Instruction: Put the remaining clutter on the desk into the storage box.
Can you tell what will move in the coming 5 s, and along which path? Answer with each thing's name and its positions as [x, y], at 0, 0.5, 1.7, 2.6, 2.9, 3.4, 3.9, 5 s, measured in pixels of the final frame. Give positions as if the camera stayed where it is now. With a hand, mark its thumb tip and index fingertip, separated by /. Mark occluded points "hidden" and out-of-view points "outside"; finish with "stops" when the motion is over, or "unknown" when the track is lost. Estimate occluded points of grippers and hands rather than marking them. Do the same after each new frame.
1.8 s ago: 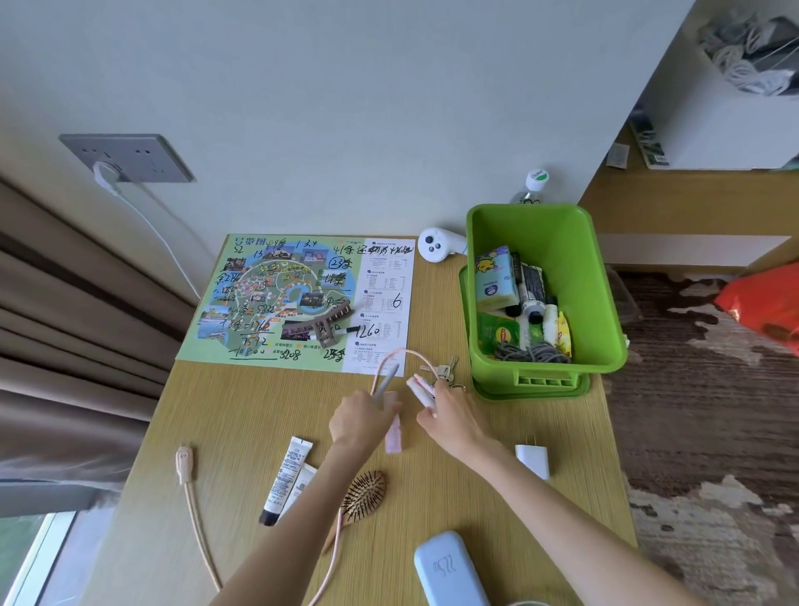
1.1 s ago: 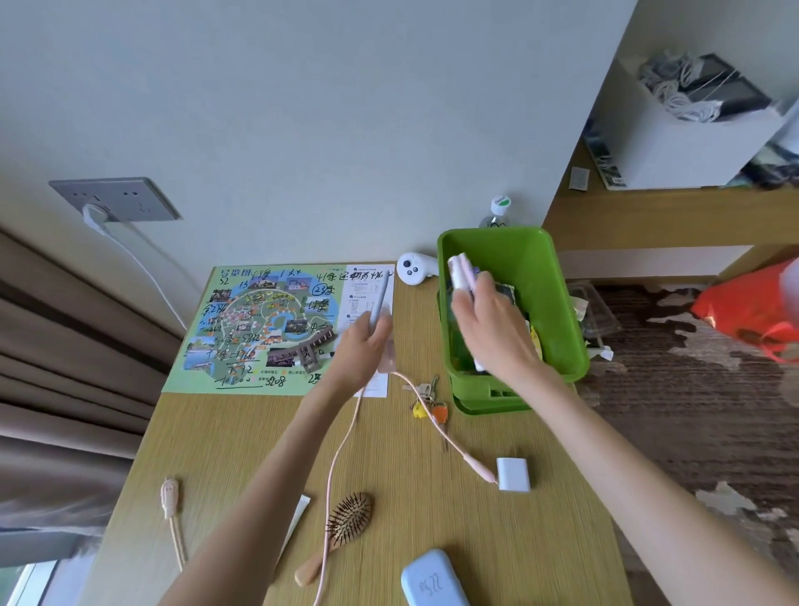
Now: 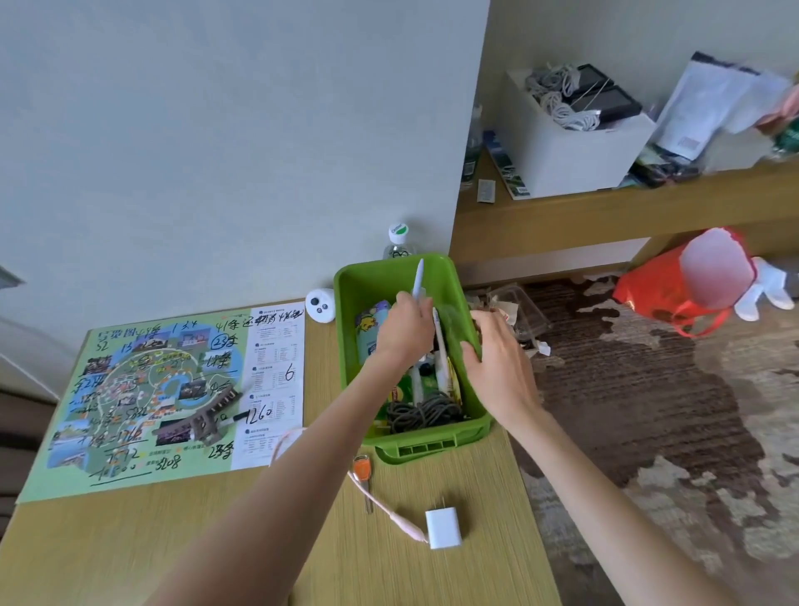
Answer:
gray pen with small pink item: [418, 282] [420, 340] [420, 340] [420, 340] [420, 340] [420, 340] hidden hidden
white charger plug: [443, 527] [443, 527] [452, 529] [446, 479] [447, 486] [448, 489] [423, 479] outside
pink charging cable: [372, 499] [372, 499] [252, 542] [249, 572] [248, 572] outside outside hidden
left hand: [427, 298]/[417, 314] [387, 316]/[397, 318] [411, 517]/[409, 500] [431, 486]/[419, 508] [426, 493]/[409, 515] [428, 496]/[410, 510] [413, 483]/[403, 460] outside
right hand: [465, 340]/[471, 316] [467, 340]/[473, 311] [472, 532]/[443, 516] [441, 501]/[440, 464] [445, 507]/[436, 468] [445, 510]/[434, 469] [430, 506]/[405, 458] [2, 544]/[19, 537]

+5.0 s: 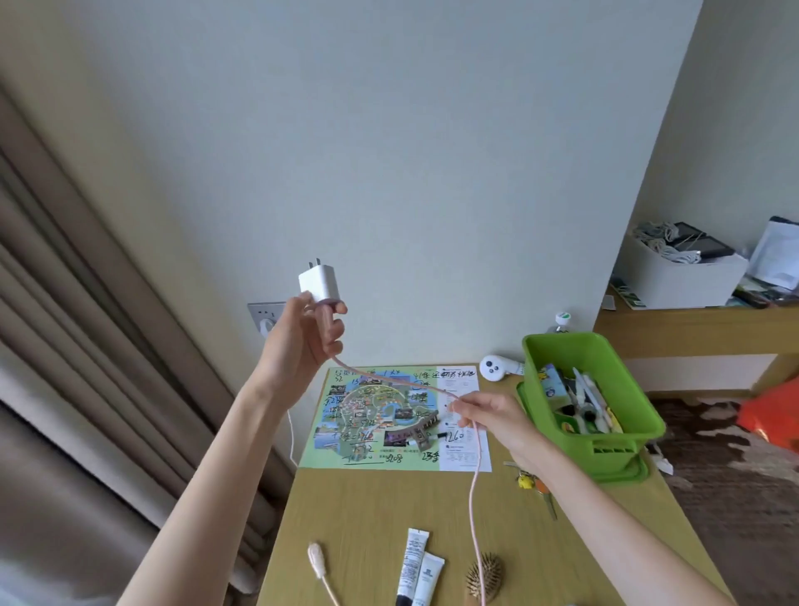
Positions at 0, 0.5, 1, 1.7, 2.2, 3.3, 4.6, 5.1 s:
white charger plug: [318, 284] [323, 329] [320, 296] [287, 271] [195, 259] [253, 275] [224, 262] [273, 288]
pink charging cable: [439, 391] [414, 418] [354, 289] [324, 312] [235, 312] [274, 320] [261, 300] [288, 334]
left hand: [317, 296]/[335, 303] [350, 350]/[343, 354] [335, 306]/[344, 323] [300, 274]/[326, 290] [211, 256]/[224, 280] [274, 292]/[281, 303] [245, 266]/[252, 290] [289, 299]/[290, 308]
right hand: [451, 405]/[447, 409] [366, 330]/[359, 337] [361, 289]/[367, 305] [336, 309]/[348, 340] [339, 340]/[334, 350] [338, 300]/[340, 318] [341, 329]/[350, 352] [328, 315]/[325, 322]

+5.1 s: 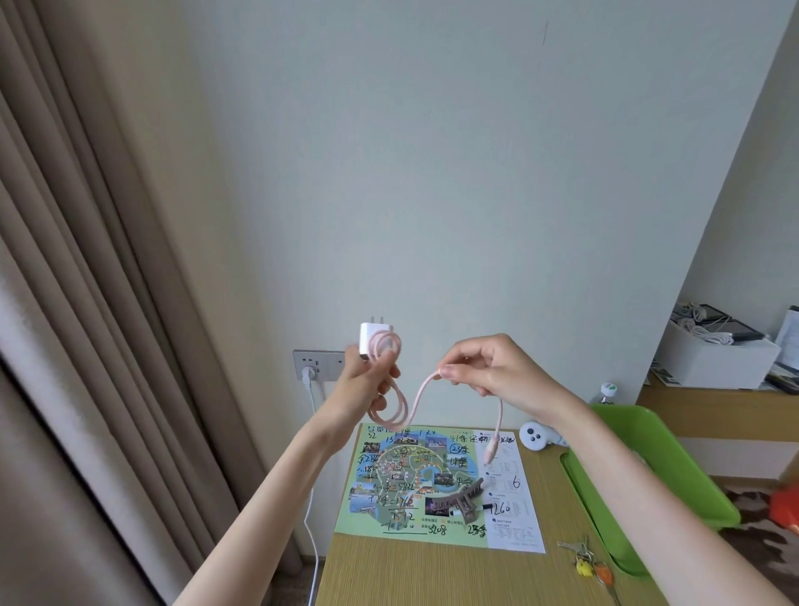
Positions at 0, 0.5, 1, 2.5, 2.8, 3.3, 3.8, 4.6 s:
white charger plug: [376, 339] [430, 353] [436, 359] [426, 385] [476, 413] [438, 328] [426, 343] [416, 349]
pink charging cable: [393, 386] [424, 387] [421, 388] [431, 401] [445, 424] [432, 361] [432, 367] [456, 382]
left hand: [394, 351]/[386, 360] [446, 396]/[437, 376] [438, 395]/[430, 404] [421, 422]/[407, 418] [451, 450]/[447, 441] [447, 368]/[442, 370] [452, 381]/[446, 387] [460, 368]/[448, 379]
right hand: [442, 370]/[438, 377] [430, 364]/[446, 337] [433, 369]/[442, 350] [433, 387]/[438, 395] [432, 383]/[430, 378] [440, 378]/[434, 371] [449, 404]/[437, 378] [474, 375]/[468, 368]

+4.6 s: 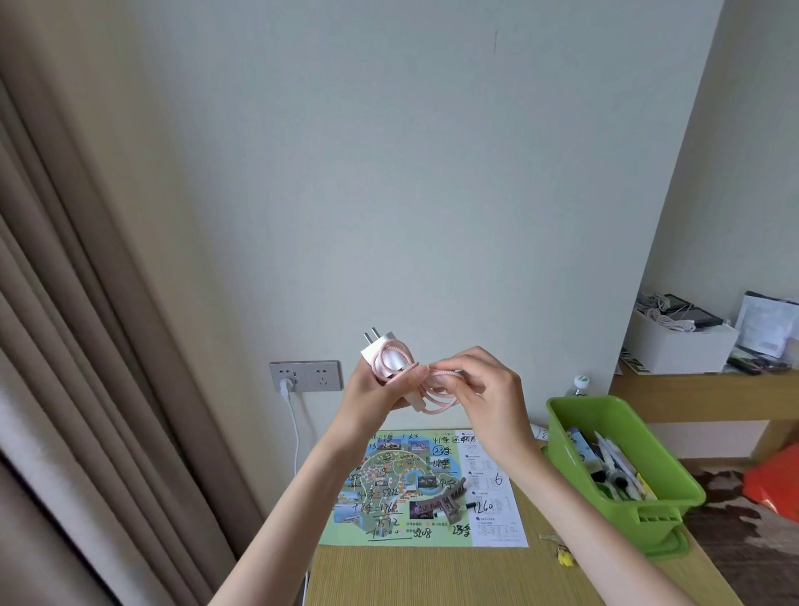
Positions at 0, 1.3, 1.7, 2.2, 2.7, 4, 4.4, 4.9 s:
white charger plug: [382, 354] [450, 391] [542, 416] [613, 431] [614, 442] [601, 483] stops
pink charging cable: [422, 384] [488, 425] [580, 445] [660, 457] [651, 457] [636, 486] stops
wooden hairbrush: hidden outside outside outside outside outside outside [523, 603]
keys with yellow and orange tags: [562, 552] [562, 552] [562, 552] [562, 552] [562, 552] [562, 552] [562, 564] [601, 577]
left hand: [425, 369]/[415, 381] [491, 404]/[498, 428] [579, 417]/[586, 463] [642, 436]/[646, 451] [645, 456]/[610, 438] outside outside [555, 596]/[524, 593]
right hand: [440, 376]/[433, 369] [515, 428]/[508, 425] [591, 449]/[605, 455] [705, 467]/[734, 474] [674, 444]/[695, 447] [597, 575]/[575, 544] [586, 574]/[569, 558] [619, 560]/[606, 556]

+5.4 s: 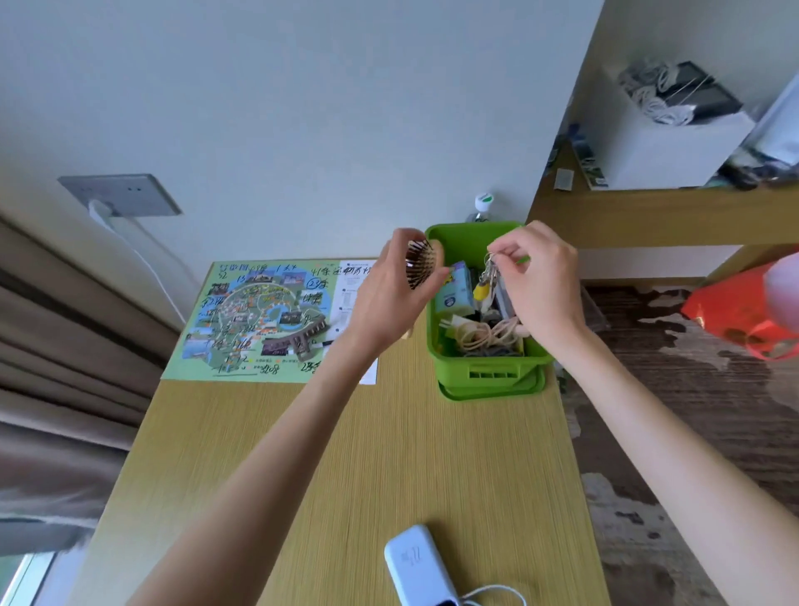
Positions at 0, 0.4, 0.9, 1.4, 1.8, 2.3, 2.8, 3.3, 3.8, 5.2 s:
wooden hairbrush: [421, 264] [472, 254] [476, 265] [480, 275] stops
keys with yellow and orange tags: [487, 282] [493, 285] [493, 295] [493, 305] [493, 305] [493, 305] [493, 305] [493, 305] [493, 305] hidden
pair of white tubes with black caps: hidden hidden hidden [275, 482] [277, 494] [284, 495] [336, 365] [383, 273] [454, 257] [496, 286]
light blue power bank: [421, 568] [421, 568] [421, 568] [421, 568] outside [401, 541] [409, 384] [473, 299] [484, 337] [484, 337]
brown hair claw clip: [297, 340] [297, 340] [297, 340] [297, 340] [297, 340] [297, 340] [297, 340] [297, 340] [297, 340] [310, 330]
left hand: [444, 268]/[422, 246] [489, 243]/[459, 239] [390, 273]/[393, 271] [295, 507]/[266, 467] [284, 527]/[262, 493] [290, 526]/[270, 509] [347, 385]/[335, 381] [400, 281]/[384, 282] [466, 267]/[446, 264] [319, 345]/[300, 323]
right hand: [504, 253]/[496, 252] [512, 264]/[504, 265] [472, 289]/[464, 282] [376, 470]/[366, 464] [376, 587]/[408, 488] [395, 564]/[410, 505] [399, 413]/[423, 359] [464, 322]/[480, 284] [487, 306]/[490, 289] [409, 323]/[401, 304]

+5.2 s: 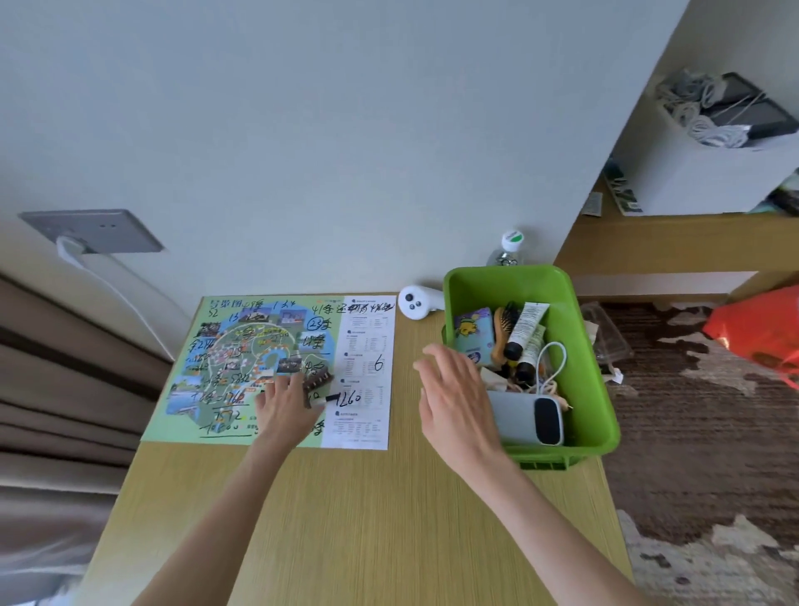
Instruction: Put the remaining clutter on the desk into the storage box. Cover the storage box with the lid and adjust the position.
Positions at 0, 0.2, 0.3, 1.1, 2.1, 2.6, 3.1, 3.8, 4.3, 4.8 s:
brown hair claw clip: [312, 381] [315, 381] [326, 367] hidden [297, 482] [297, 482] [297, 482] [297, 482] [297, 482] hidden
green storage box: [529, 364] [529, 364] [529, 364] [515, 366] [397, 399] [349, 476] [348, 474] [351, 478] [348, 488] [334, 556]
green box lid: [541, 488] [541, 488] [541, 488] [541, 488] [541, 488] [541, 488] [511, 404] [505, 439] [472, 485] [362, 509]
left hand: [322, 401]/[300, 373] [325, 399]/[305, 375] [339, 386]/[317, 368] [530, 329]/[492, 314] [333, 376]/[328, 360] [281, 458]/[274, 447] [280, 457]/[276, 445] [277, 461]/[273, 451] [280, 464]/[259, 444] [298, 467]/[294, 434]
right hand: [430, 394]/[421, 370] [435, 396]/[422, 373] [434, 390]/[424, 371] [583, 374]/[591, 353] [465, 417]/[475, 388] [414, 496]/[422, 479] [483, 493]/[475, 457] [538, 467]/[548, 487] [588, 546]/[576, 556] [469, 585]/[473, 571]

